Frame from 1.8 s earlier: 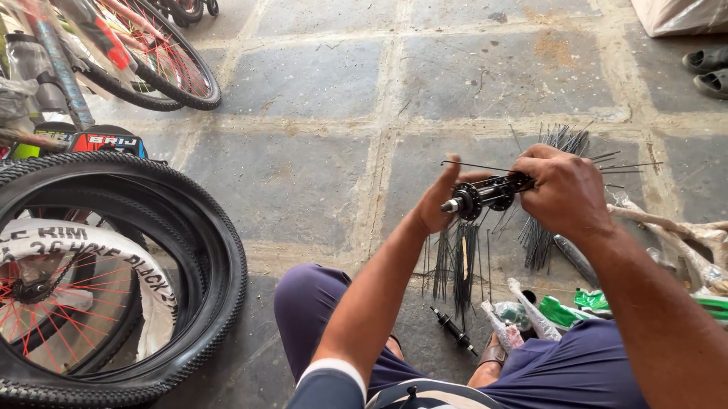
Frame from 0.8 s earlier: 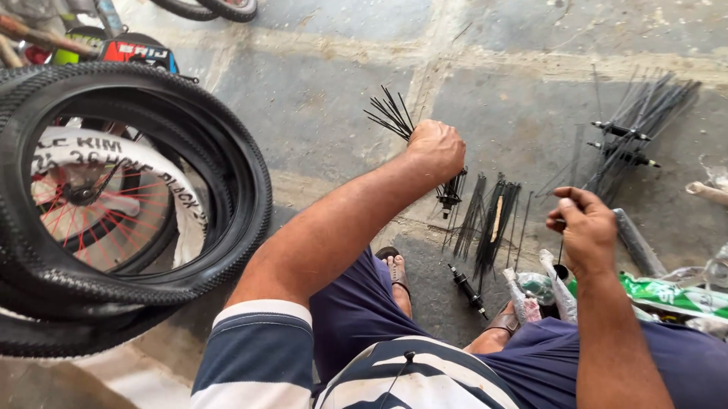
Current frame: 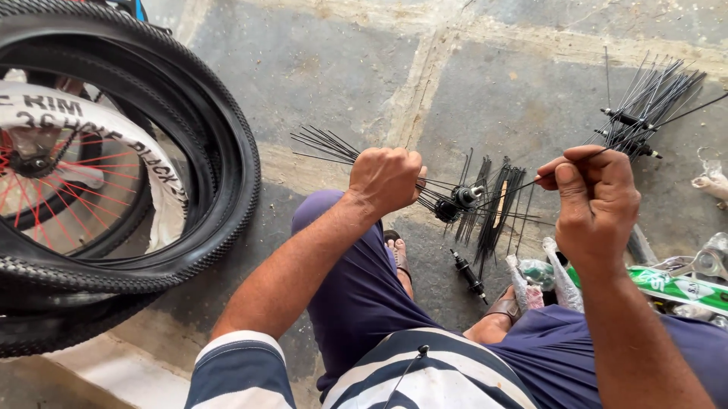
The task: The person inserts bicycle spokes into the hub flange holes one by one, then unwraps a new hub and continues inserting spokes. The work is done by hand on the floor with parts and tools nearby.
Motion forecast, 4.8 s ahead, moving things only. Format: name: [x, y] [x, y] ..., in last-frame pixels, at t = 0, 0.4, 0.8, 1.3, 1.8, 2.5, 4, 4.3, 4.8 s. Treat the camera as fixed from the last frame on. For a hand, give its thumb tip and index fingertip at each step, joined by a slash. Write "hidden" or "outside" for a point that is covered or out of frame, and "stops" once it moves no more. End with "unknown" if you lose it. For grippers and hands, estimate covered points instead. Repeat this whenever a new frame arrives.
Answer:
black bicycle hub with threaded spokes: [456, 202] [460, 194] [463, 153] [452, 147] [451, 146] [468, 153] [477, 165] stops
single black spoke: [614, 145] [537, 162] hidden hidden hidden hidden hidden hidden hidden
small bunch of black spokes: hidden hidden hidden [472, 200] [478, 209] [634, 226] [575, 203] [557, 191] [548, 183]
left hand: [418, 167]/[402, 176] [416, 157]/[401, 171] [421, 130]/[403, 139] [413, 132]/[391, 141] [412, 132]/[390, 143] [425, 129]/[405, 138] [435, 137]/[416, 149] stops
right hand: [565, 165]/[571, 164] [535, 162]/[539, 161] [541, 180]/[543, 182] [462, 197]/[480, 201] [480, 205]/[479, 206] [621, 224]/[617, 220] [553, 184]/[541, 192] [520, 175]/[514, 181] [515, 167]/[510, 177]

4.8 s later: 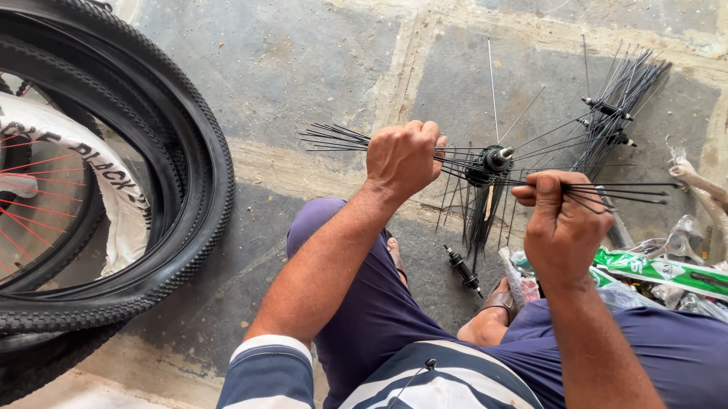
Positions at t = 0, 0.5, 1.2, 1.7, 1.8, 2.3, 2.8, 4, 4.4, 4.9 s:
black bicycle hub with threaded spokes: [488, 166] [484, 166] [490, 165] [486, 169] [483, 171] [484, 175] [482, 178] [479, 188] [481, 188] [466, 169]
small bunch of black spokes: [580, 189] [558, 192] [650, 158] [662, 145] [665, 143] [643, 151] [681, 165] [636, 166] [599, 160] hidden
left hand: [441, 138]/[423, 151] [438, 137]/[421, 151] [443, 133]/[422, 147] [441, 133]/[417, 150] [439, 134]/[413, 150] [442, 138]/[414, 152] [441, 141]/[411, 155] [444, 147]/[410, 159] [445, 146]/[412, 159] [422, 139]/[394, 153]
right hand: [544, 171]/[534, 181] [514, 179]/[513, 186] [618, 144]/[604, 139] [558, 140]/[558, 144] [604, 129]/[586, 137] [584, 145]/[561, 158] [616, 148]/[598, 155] [582, 158]/[563, 164] [551, 158]/[541, 163] [612, 164]/[613, 166]

